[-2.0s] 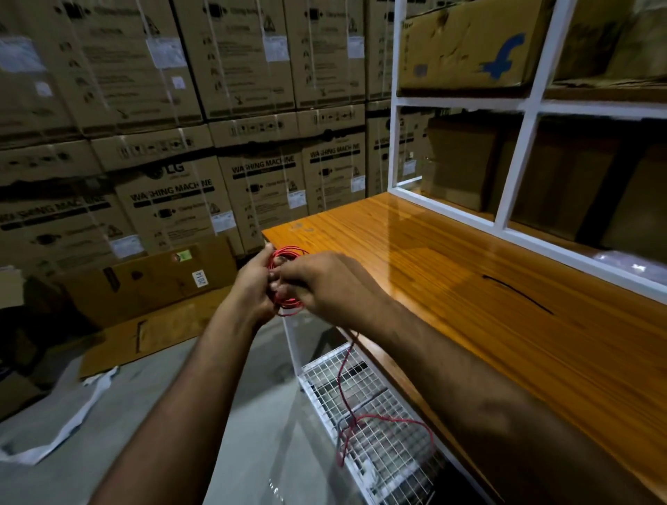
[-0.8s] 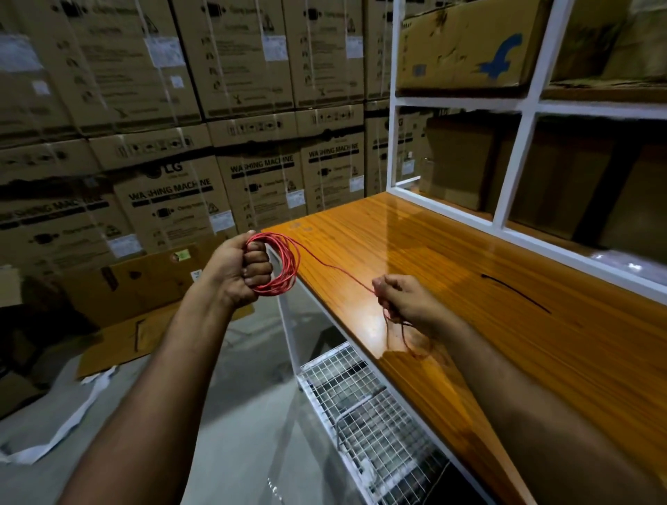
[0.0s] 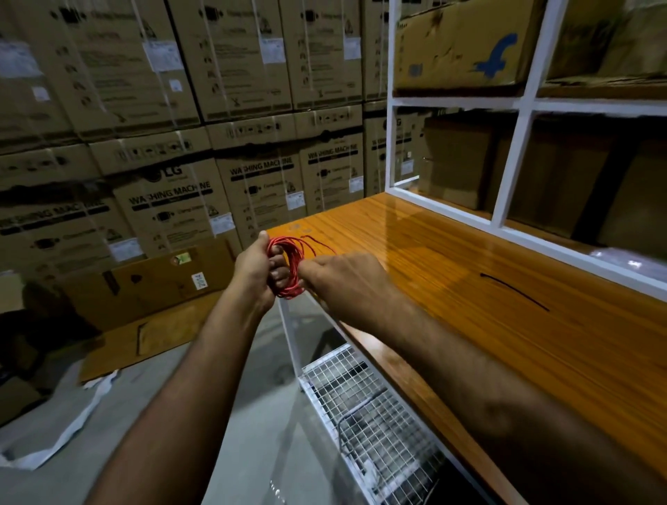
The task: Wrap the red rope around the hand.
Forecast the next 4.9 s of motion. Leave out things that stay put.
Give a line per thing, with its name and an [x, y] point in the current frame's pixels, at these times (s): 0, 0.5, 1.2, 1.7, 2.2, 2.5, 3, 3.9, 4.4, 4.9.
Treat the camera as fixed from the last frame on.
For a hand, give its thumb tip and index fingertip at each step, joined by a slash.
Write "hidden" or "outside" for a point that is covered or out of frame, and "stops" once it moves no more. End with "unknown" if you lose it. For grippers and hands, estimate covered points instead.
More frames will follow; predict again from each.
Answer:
coiled red rope: [288, 267] [316, 282] [291, 284] [301, 282] [306, 288] [301, 281] [297, 269] [327, 283] [341, 279] [450, 285]
left hand: [265, 232]/[275, 253] [306, 237]/[307, 265] [280, 247]/[269, 266] [289, 245]/[281, 263] [297, 249]/[286, 267] [290, 245]/[280, 263] [275, 243]/[276, 258] [301, 237]/[319, 263] [323, 240]/[330, 264] [428, 244]/[440, 270]
right hand: [314, 279]/[312, 279] [303, 251]/[327, 239] [413, 214]/[397, 230] [348, 281]/[325, 221] [330, 240]/[328, 220] [338, 247]/[348, 251] [346, 333]/[339, 295] [310, 253]/[334, 246] [365, 253]/[353, 240] [476, 261]/[461, 262]

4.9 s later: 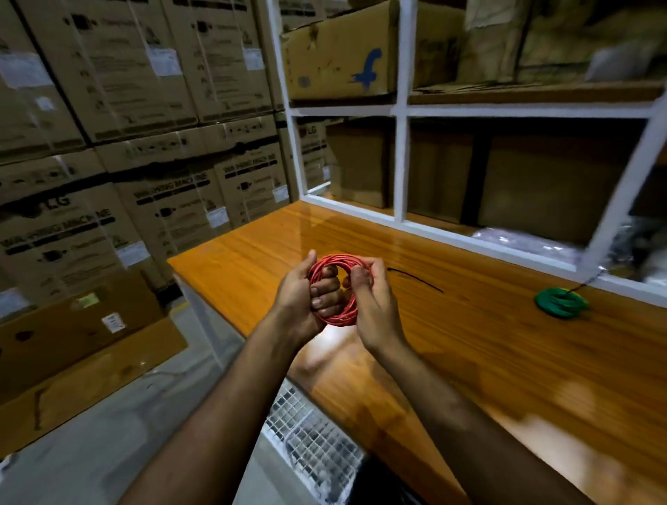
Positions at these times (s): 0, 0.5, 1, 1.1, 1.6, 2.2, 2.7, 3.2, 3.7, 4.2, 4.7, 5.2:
coiled red rope: [339, 289] [592, 322] [655, 335] [652, 336] [645, 352] [635, 359] [634, 358] [634, 356] [642, 358] [635, 352] [627, 348] [616, 342]
left hand: [317, 252]/[327, 277] [565, 270]/[592, 310] outside outside/[655, 320] outside [642, 342]/[644, 349] [635, 335]/[637, 328] [606, 336]/[620, 320] outside/[652, 317] [628, 310]/[632, 305] [615, 307]/[636, 316] [614, 302]/[622, 313]
right hand: [354, 264]/[347, 265] [617, 301]/[604, 282] outside/[666, 303] outside/[666, 305] outside [659, 334]/[651, 312] [655, 335]/[650, 310] [632, 316]/[634, 305] [658, 329]/[654, 314] [651, 326]/[644, 307] [653, 329]/[647, 301] [648, 322]/[631, 311]

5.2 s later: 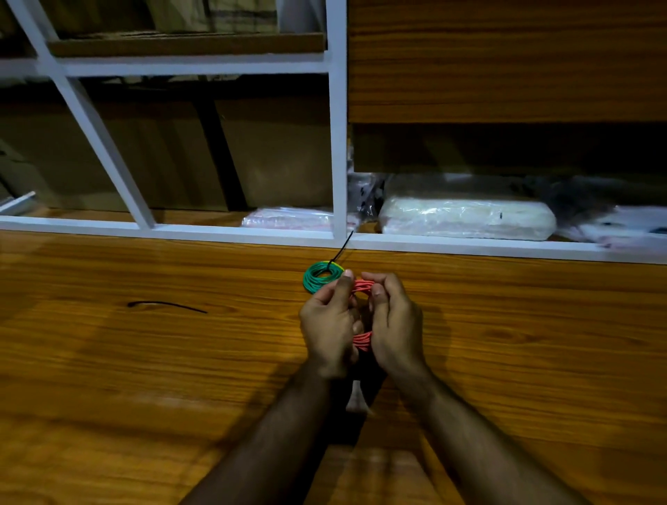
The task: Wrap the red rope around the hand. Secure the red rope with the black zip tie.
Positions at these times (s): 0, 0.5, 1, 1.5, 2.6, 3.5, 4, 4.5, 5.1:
coiled red rope: [361, 314] [257, 334] [138, 346] [188, 341] [347, 346] [331, 341] [329, 344] [325, 338] [334, 338]
black zip tie: [168, 304] [168, 304] [158, 303] [236, 287] [358, 306] [329, 317] [329, 318] [333, 315] [341, 315]
left hand: [350, 275]/[358, 284] [238, 299]/[238, 304] [111, 315]/[113, 325] [169, 305]/[167, 313] [332, 305]/[339, 309] [313, 306]/[313, 305] [308, 309]/[310, 306] [305, 304]/[307, 304] [303, 304]/[310, 311]
right hand: [378, 284]/[366, 277] [285, 295]/[267, 285] [181, 292]/[173, 284] [240, 290]/[235, 298] [348, 314]/[335, 306] [309, 348]/[312, 287] [316, 323]/[316, 297] [338, 305]/[337, 297] [352, 301]/[349, 300]

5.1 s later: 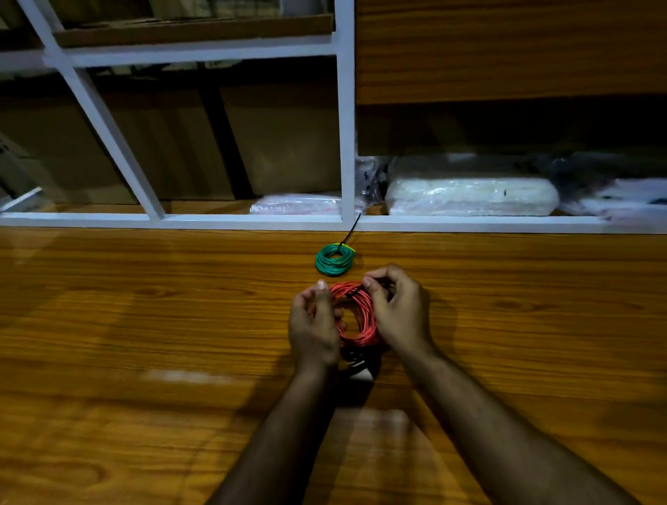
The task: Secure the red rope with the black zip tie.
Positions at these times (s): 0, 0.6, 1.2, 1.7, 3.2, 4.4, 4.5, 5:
coiled red rope: [351, 313] [364, 317] [363, 324] [362, 324] [371, 326] [364, 326] [359, 324] [369, 329]
black zip tie: [356, 292] [363, 289] [364, 283] [352, 282] [365, 285] [360, 307] [360, 309] [372, 304]
left hand: [320, 282]/[327, 289] [359, 289]/[361, 278] [359, 292]/[362, 282] [352, 291]/[359, 290] [367, 294]/[364, 295] [353, 293]/[348, 291] [348, 288]/[341, 281] [347, 292]/[344, 282]
right hand: [367, 278]/[364, 277] [368, 280]/[368, 281] [360, 279]/[358, 266] [368, 285]/[365, 279] [367, 284]/[374, 281] [361, 292]/[361, 289] [369, 294]/[369, 293] [373, 282]/[376, 272]

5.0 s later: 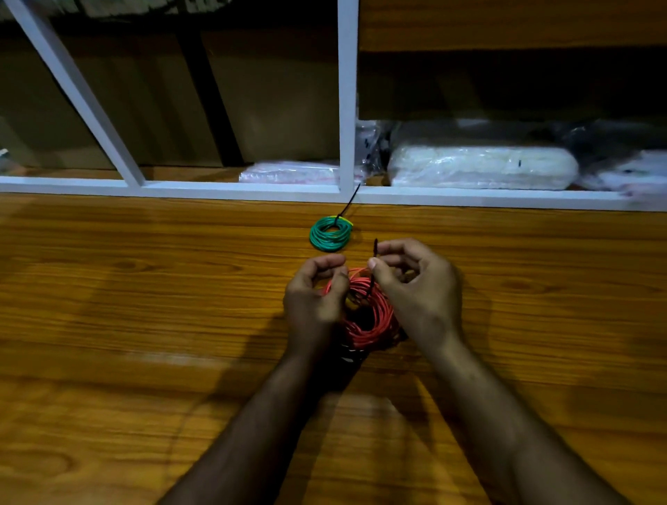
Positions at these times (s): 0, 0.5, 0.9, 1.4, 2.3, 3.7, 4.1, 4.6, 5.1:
coiled red rope: [367, 309] [360, 312] [354, 306] [345, 323] [357, 323] stops
black zip tie: [372, 283] [357, 292] [359, 295] [325, 301] [359, 286] [356, 290] [346, 293] [347, 293] [350, 290]
left hand: [344, 269]/[341, 258] [345, 272]/[340, 266] [341, 275]/[339, 265] [318, 277]/[321, 264] [349, 272]/[347, 266] [321, 283]/[316, 297] [334, 253]/[337, 257] [347, 278]/[353, 271] [350, 278]/[336, 263]
right hand: [373, 259]/[378, 247] [350, 270]/[359, 264] [374, 272]/[379, 274] [368, 276]/[370, 276] [358, 273]/[359, 272] [355, 281]/[358, 277] [349, 281]/[354, 278] [352, 277]/[355, 277] [356, 276]/[359, 274]

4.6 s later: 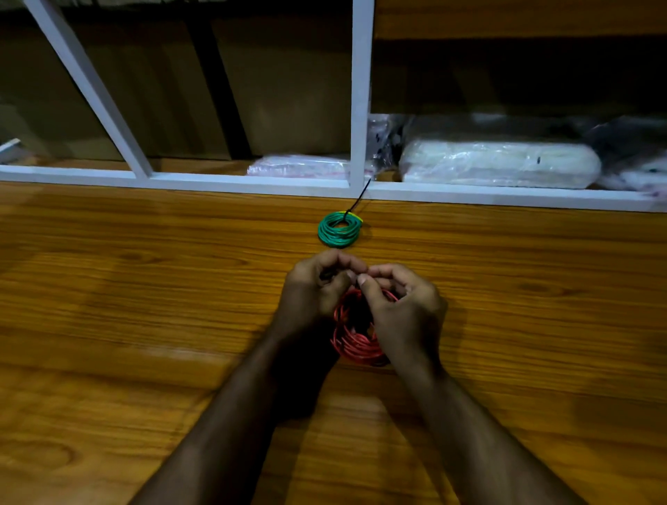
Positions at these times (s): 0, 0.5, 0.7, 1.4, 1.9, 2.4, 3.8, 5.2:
black zip tie: [355, 291] [359, 287] [352, 289] [355, 288] [356, 287] [357, 289] [351, 290] [363, 279]
left hand: [356, 275]/[362, 268] [358, 275]/[345, 259] [351, 272]/[337, 258] [354, 273]/[338, 258] [353, 273]/[338, 260] [358, 280]/[347, 264] [342, 312]/[343, 305] [371, 305]/[362, 288]
right hand: [361, 274]/[364, 274] [365, 273]/[368, 271] [361, 277]/[362, 271] [361, 273]/[363, 267] [363, 272]/[363, 266] [359, 273]/[367, 260] [353, 265]/[351, 266] [368, 236]/[364, 241]

